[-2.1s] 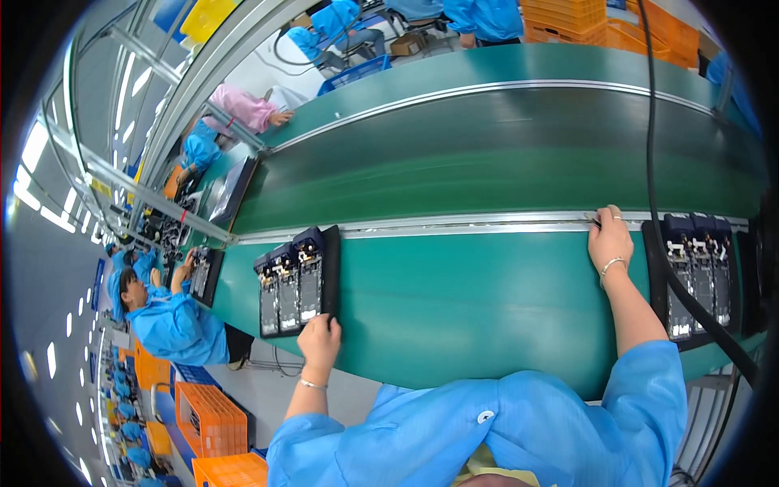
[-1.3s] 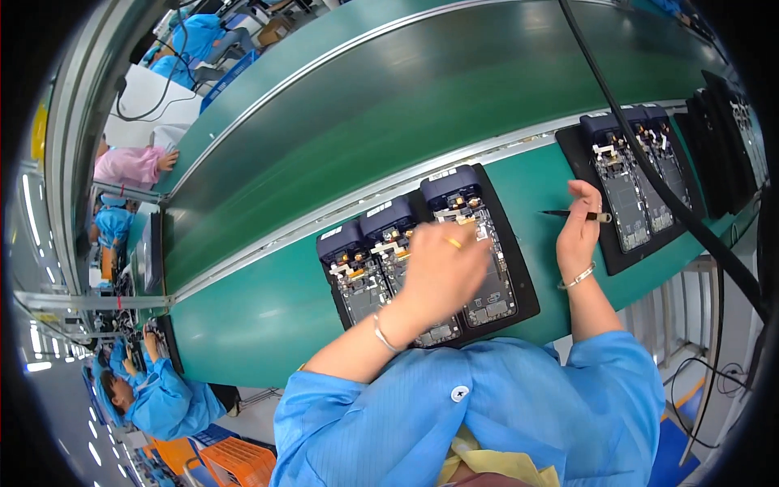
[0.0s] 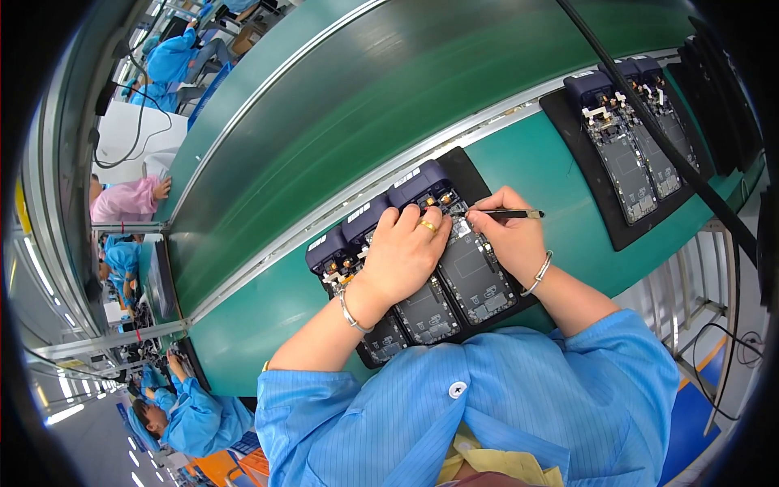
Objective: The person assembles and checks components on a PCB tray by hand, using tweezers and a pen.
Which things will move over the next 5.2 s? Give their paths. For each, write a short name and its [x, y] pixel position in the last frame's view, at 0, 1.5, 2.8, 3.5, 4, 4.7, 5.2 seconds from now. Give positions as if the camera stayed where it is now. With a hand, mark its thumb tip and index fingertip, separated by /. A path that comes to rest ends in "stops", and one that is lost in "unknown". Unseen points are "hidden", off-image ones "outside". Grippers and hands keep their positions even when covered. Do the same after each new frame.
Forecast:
black tweezers: [504, 214] [500, 211] [503, 209] [452, 241] [447, 237] stops
left hand: [433, 240]/[447, 219] [421, 231]/[443, 222] [428, 233]/[441, 223] [392, 266]/[398, 250] stops
right hand: [470, 215]/[478, 210] [465, 209]/[476, 212] [467, 214]/[476, 217] [417, 244]/[429, 244] [417, 240]/[427, 240] stops

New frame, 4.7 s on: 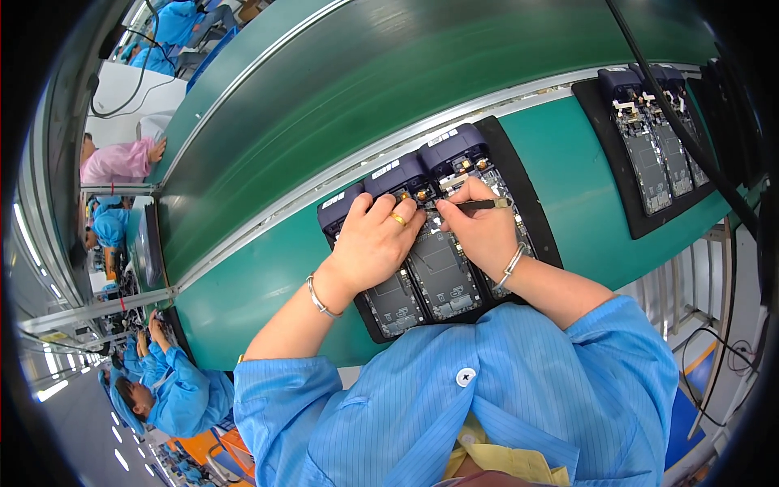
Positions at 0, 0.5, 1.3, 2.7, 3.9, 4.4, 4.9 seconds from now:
black tweezers: [473, 205] [472, 205] [466, 200] [473, 214] [470, 213] [472, 214] [467, 223]
left hand: [405, 232]/[421, 215] [406, 229]/[420, 214] [411, 225]/[419, 214] [413, 240]/[415, 228] stops
right hand: [439, 203]/[452, 208] [437, 204]/[452, 210] [435, 202]/[447, 206] [438, 213]/[449, 215] [434, 213]/[449, 216] stops

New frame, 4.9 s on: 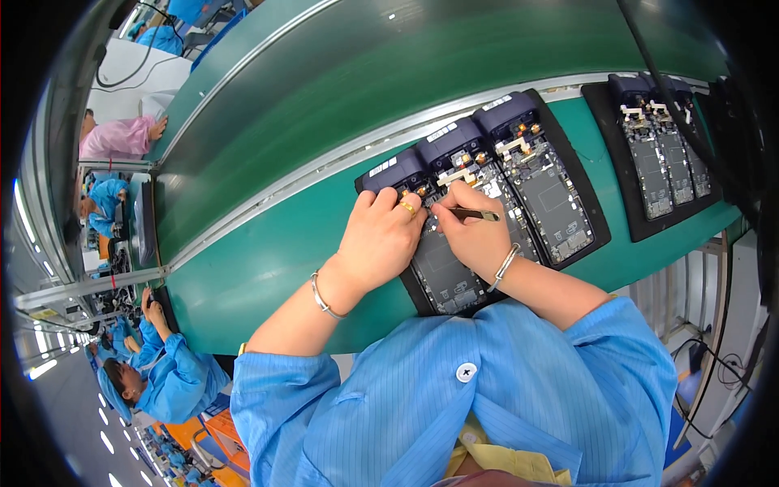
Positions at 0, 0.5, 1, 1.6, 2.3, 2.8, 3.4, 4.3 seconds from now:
black foam tray with three circuit-board devices: [484, 205] [484, 205] [469, 201] [353, 216] [356, 213] [479, 144] [677, 153] [669, 151]
black tweezers: [467, 213] [602, 129] [592, 154] [456, 276] [421, 171] [556, 170] [666, 240] [663, 229]
left hand: [415, 225]/[416, 219] [379, 275]/[367, 253] [386, 264]/[381, 228] [364, 297]/[374, 275] [326, 299]/[315, 284] [372, 237]/[354, 208] [604, 136]/[586, 101] [413, 198]/[420, 175]
right hand: [436, 207]/[447, 211] [597, 139]/[597, 149] [571, 169]/[582, 176] [437, 290]/[443, 301] [415, 203]/[399, 176] [534, 197]/[533, 149] [676, 212]/[679, 209] [659, 218]/[664, 198]

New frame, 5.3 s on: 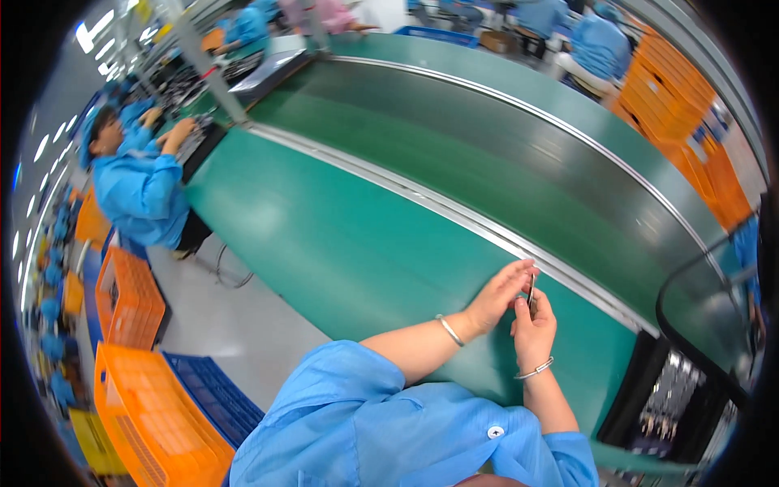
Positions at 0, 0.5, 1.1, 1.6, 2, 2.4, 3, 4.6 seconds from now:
black foam tray with three circuit-board devices: [198, 146] [198, 146] [198, 146] [300, 182] [447, 271] [542, 335] [504, 334] [504, 334]
black tweezers: [531, 291] [512, 282] [494, 304] [547, 327] [593, 371] [591, 392] [591, 373] [575, 360]
left hand: [525, 277]/[533, 262] [526, 280]/[533, 285] [392, 261]/[367, 233] [321, 230]/[312, 230] [477, 333]/[469, 329] [570, 415]/[573, 407] [559, 304]/[568, 273] [537, 323]/[551, 323]
right hand: [519, 298]/[519, 287] [505, 296]/[510, 278] [484, 305]/[486, 308] [539, 317]/[541, 312] [581, 364]/[588, 358] [585, 385]/[593, 383] [579, 357]/[586, 359] [566, 337]/[568, 343]

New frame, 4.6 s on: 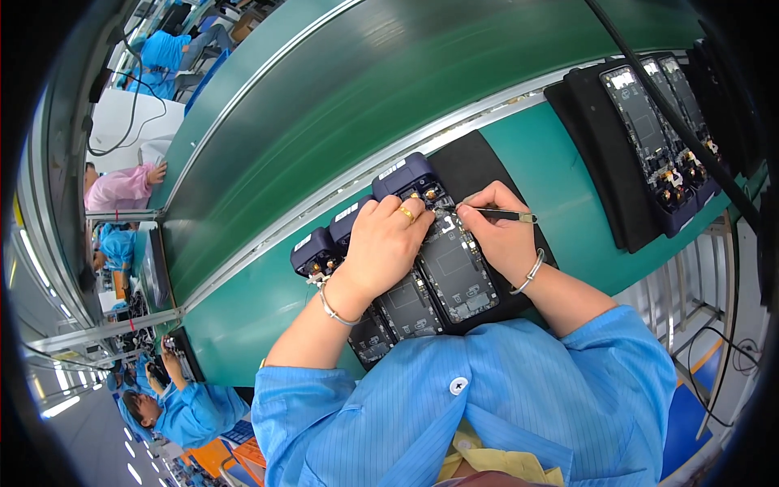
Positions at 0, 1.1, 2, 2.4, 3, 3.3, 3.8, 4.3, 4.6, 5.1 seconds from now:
black tweezers: [497, 214] [492, 214] [487, 224] [497, 203] [441, 247] [443, 244] [441, 246] stops
left hand: [418, 230]/[429, 215] [419, 233]/[430, 215] [422, 232]/[427, 218] [416, 236]/[430, 217] [380, 272]/[386, 250] [378, 268]/[387, 251] [376, 269]/[386, 252] [377, 267]/[387, 251] stops
right hand: [458, 209]/[469, 209] [457, 211]/[467, 214] [455, 215]/[469, 218] [460, 200]/[473, 205] [409, 247]/[421, 249] [408, 246]/[421, 246] [407, 246]/[420, 248] stops

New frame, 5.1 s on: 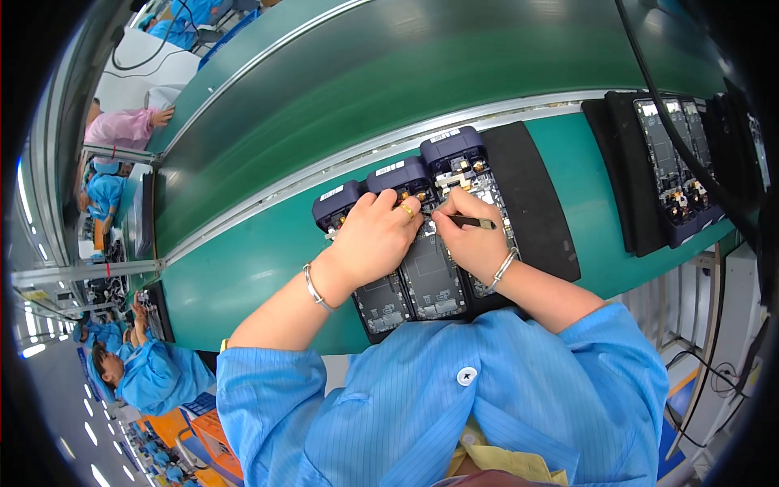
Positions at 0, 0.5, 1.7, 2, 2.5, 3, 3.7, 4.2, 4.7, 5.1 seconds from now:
black foam tray with three circuit-board devices: [443, 229] [443, 229] [443, 229] [443, 229] [443, 229] [443, 229] [443, 229] [443, 229] [443, 229] [491, 207]
black tweezers: [466, 220] [522, 212] [477, 228] [477, 229] [473, 227] [477, 228] [469, 221] [472, 224] [573, 207] [596, 190]
left hand: [409, 228]/[414, 219] [325, 260]/[313, 244] [414, 234]/[420, 222] [412, 237]/[418, 225] [405, 238]/[420, 225] [405, 238]/[418, 225] [410, 236]/[420, 223] [419, 235]/[422, 222] [400, 258]/[402, 232] [395, 275]/[380, 250]
right hand: [436, 216]/[448, 221] [485, 202]/[495, 208] [444, 222]/[456, 223] [445, 222]/[455, 224] [443, 221]/[455, 222] [444, 222]/[454, 222] [440, 222]/[448, 225] [440, 219]/[450, 222] [531, 187]/[528, 200] [603, 204]/[604, 190]

